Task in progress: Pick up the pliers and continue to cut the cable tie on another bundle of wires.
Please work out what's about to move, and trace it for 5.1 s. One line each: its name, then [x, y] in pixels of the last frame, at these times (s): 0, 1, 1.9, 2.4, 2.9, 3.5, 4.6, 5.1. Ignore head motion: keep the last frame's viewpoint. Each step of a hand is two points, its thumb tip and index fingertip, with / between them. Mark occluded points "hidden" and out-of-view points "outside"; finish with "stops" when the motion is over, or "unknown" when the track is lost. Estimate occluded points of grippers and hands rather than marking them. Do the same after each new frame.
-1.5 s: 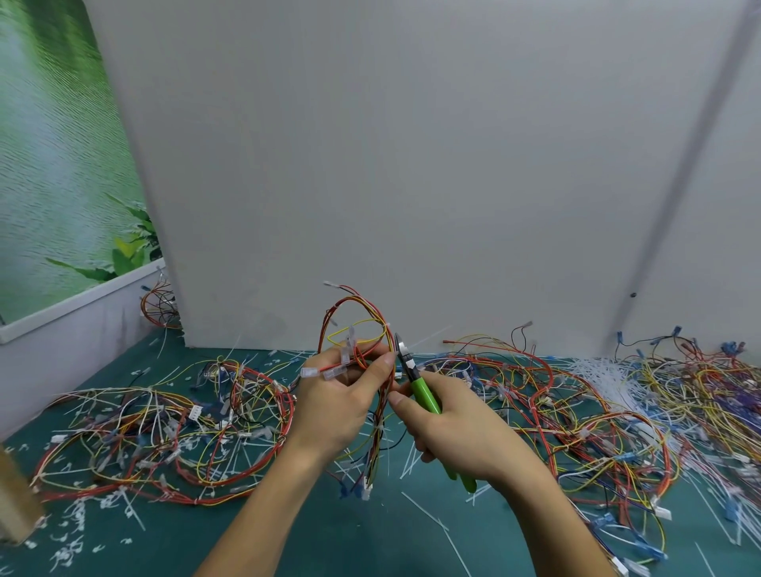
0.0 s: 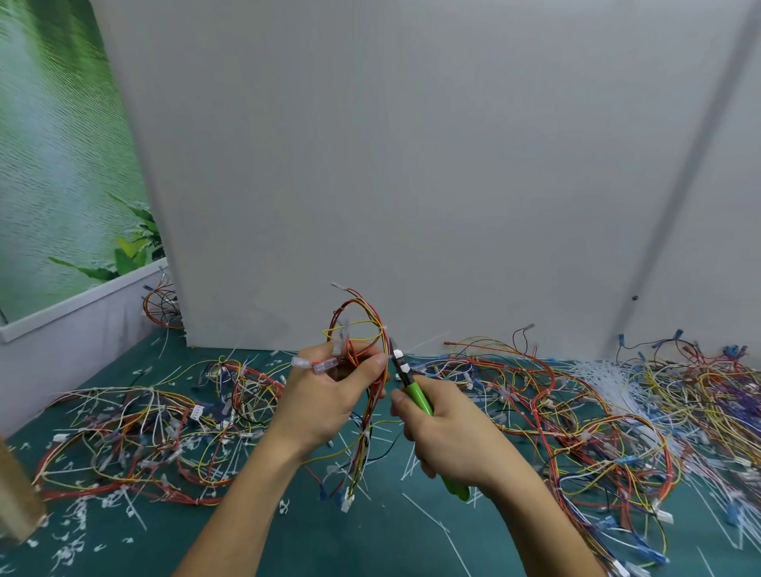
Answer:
right hand: [390, 390]/[404, 415] [392, 401]/[399, 419] [389, 395]/[388, 415] [380, 396]/[388, 414] [379, 396]/[386, 409] [387, 396]/[395, 416] [376, 397]/[388, 412] [388, 401]/[392, 419]

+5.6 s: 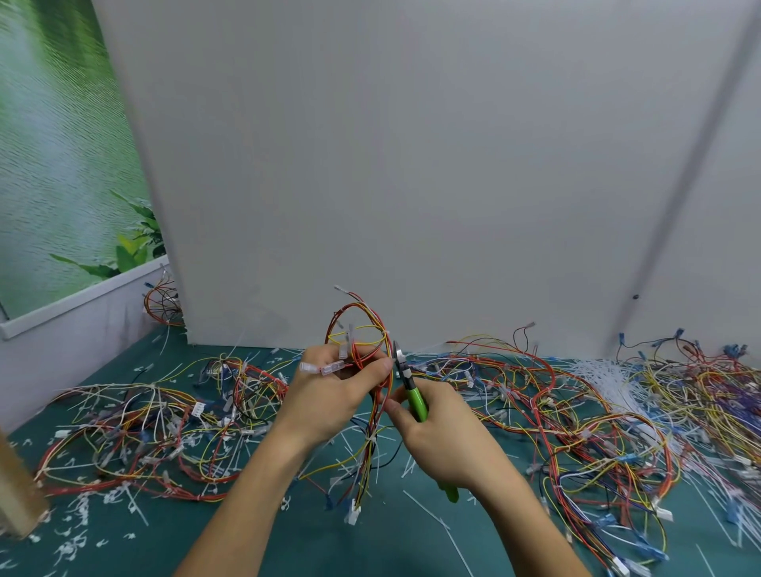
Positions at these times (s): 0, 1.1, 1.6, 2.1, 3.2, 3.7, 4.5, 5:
green-handled cutting pliers: [417, 403] [418, 403] [421, 401] [418, 400] [431, 384] [434, 379] [493, 352] [437, 377]
bundle of multicolored wires: [370, 365] [374, 365] [375, 363] [372, 362] [378, 366] [383, 379] [373, 341] [367, 338]
left hand: [386, 361]/[390, 365] [388, 360]/[392, 358] [387, 359]/[389, 359] [384, 356]/[384, 355] [388, 358]/[390, 356] [395, 353]/[392, 355] [361, 332]/[369, 307] [357, 323]/[365, 312]
right hand: [385, 400]/[393, 416] [389, 402]/[401, 422] [393, 396]/[391, 415] [392, 396]/[391, 415] [404, 371]/[401, 394] [399, 363]/[402, 381] [454, 336]/[459, 332] [379, 393]/[407, 372]

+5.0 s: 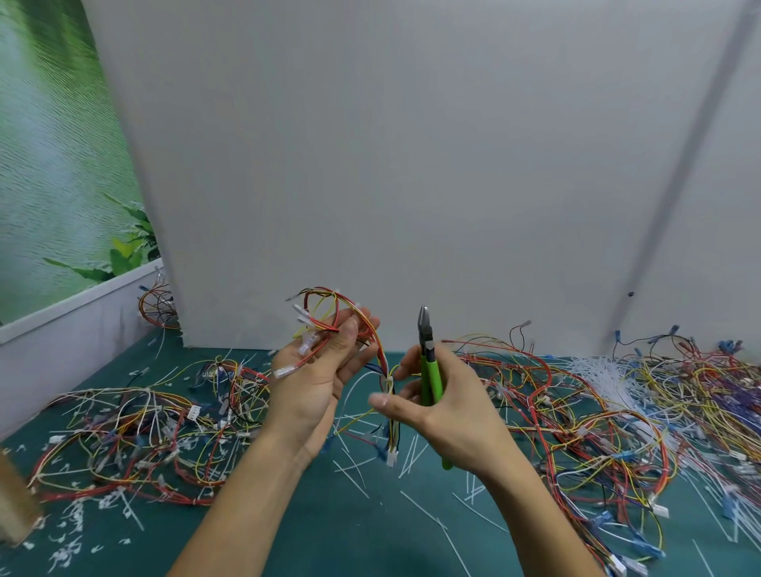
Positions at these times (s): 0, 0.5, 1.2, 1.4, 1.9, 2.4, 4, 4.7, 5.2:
green-handled cutting pliers: [432, 377] [470, 358] [455, 366] [455, 366] [459, 363] [464, 358] [491, 348] [510, 356] [498, 361]
bundle of multicolored wires: [361, 339] [399, 353] [391, 375] [393, 375] [396, 378] [401, 378] [419, 379] [481, 354] [478, 353]
left hand: [351, 324]/[359, 313] [390, 365]/[393, 345] [414, 378]/[412, 368] [415, 374]/[408, 370] [416, 380]/[413, 383] [419, 368]/[421, 368] [373, 335]/[420, 373] [350, 352]/[370, 369] [433, 425]/[442, 436]
right hand: [374, 394]/[401, 373] [433, 354]/[434, 352] [406, 363]/[419, 363] [408, 373]/[418, 359] [412, 369]/[421, 356] [416, 362]/[423, 352] [443, 349]/[452, 339] [514, 322]/[504, 320] [493, 328]/[474, 323]

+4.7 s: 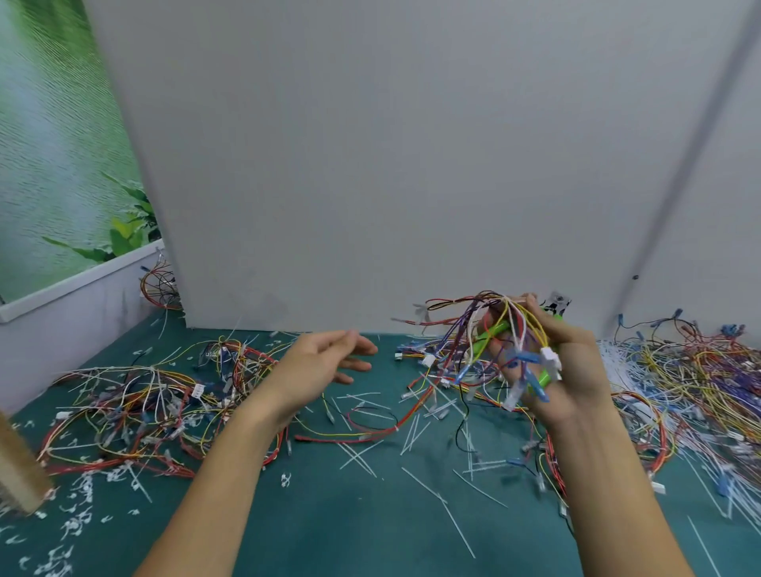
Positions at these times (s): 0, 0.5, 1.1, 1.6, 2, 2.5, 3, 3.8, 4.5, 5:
green-handled cutting pliers: [514, 335] [502, 341] [493, 333] [472, 345] [484, 340] [483, 365] [454, 384] [445, 380] [428, 385] [428, 381]
bundle of multicolored wires: [485, 333] [481, 333] [421, 363] [409, 378] [402, 368] [378, 355] [379, 354] [378, 353] [370, 361] [374, 357]
left hand: [353, 331]/[373, 348] [435, 403]/[444, 414] [391, 342]/[443, 368] [423, 361]/[431, 369] [418, 357]/[419, 355] [389, 340]/[385, 343] [395, 347]/[393, 337] [400, 341]/[407, 325] [397, 352]/[387, 349] [393, 342]/[389, 345]
right hand: [519, 301]/[509, 299] [498, 307]/[478, 303] [449, 331]/[450, 322] [426, 348]/[431, 341] [444, 335]/[448, 328] [452, 362]/[450, 373] [427, 384]/[435, 396] [414, 378]/[430, 400] [398, 385]/[415, 405] [394, 374]/[416, 403]

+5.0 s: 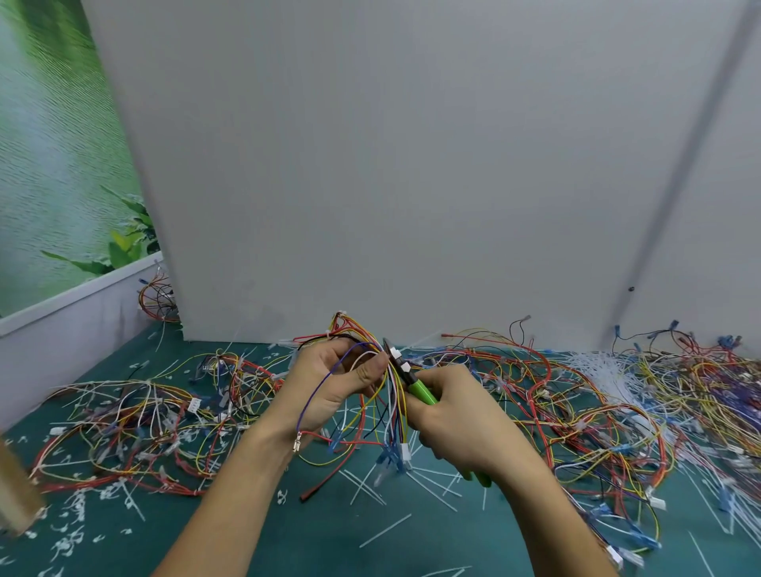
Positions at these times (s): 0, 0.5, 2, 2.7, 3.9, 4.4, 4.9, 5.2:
left hand: [390, 357]/[385, 359] [388, 361]/[384, 367] [388, 370]/[386, 371] [380, 370]/[378, 372] stops

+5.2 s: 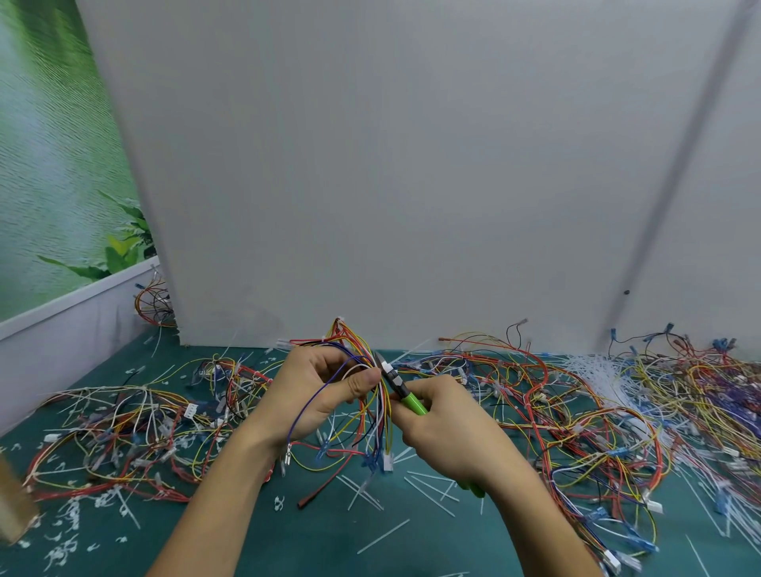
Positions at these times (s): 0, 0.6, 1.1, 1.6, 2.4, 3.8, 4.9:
green-handled cutting pliers: [415, 406] [418, 407] [418, 408] [417, 407] [423, 411] [423, 387] [473, 368]
bundle of multicolored wires: [363, 375] [362, 374] [361, 372] [360, 373] [353, 368] [336, 368] [301, 358]
left hand: [380, 372]/[374, 380] [378, 372]/[375, 377] [376, 371]/[372, 377] [373, 369]/[369, 373] [370, 367]/[366, 370] [352, 321]/[357, 334] [289, 305]/[337, 338]
right hand: [385, 398]/[407, 426] [387, 400]/[415, 425] [387, 405]/[411, 428] [386, 402]/[423, 429] [387, 410]/[397, 433] [373, 389]/[387, 374] [435, 343]/[434, 346]

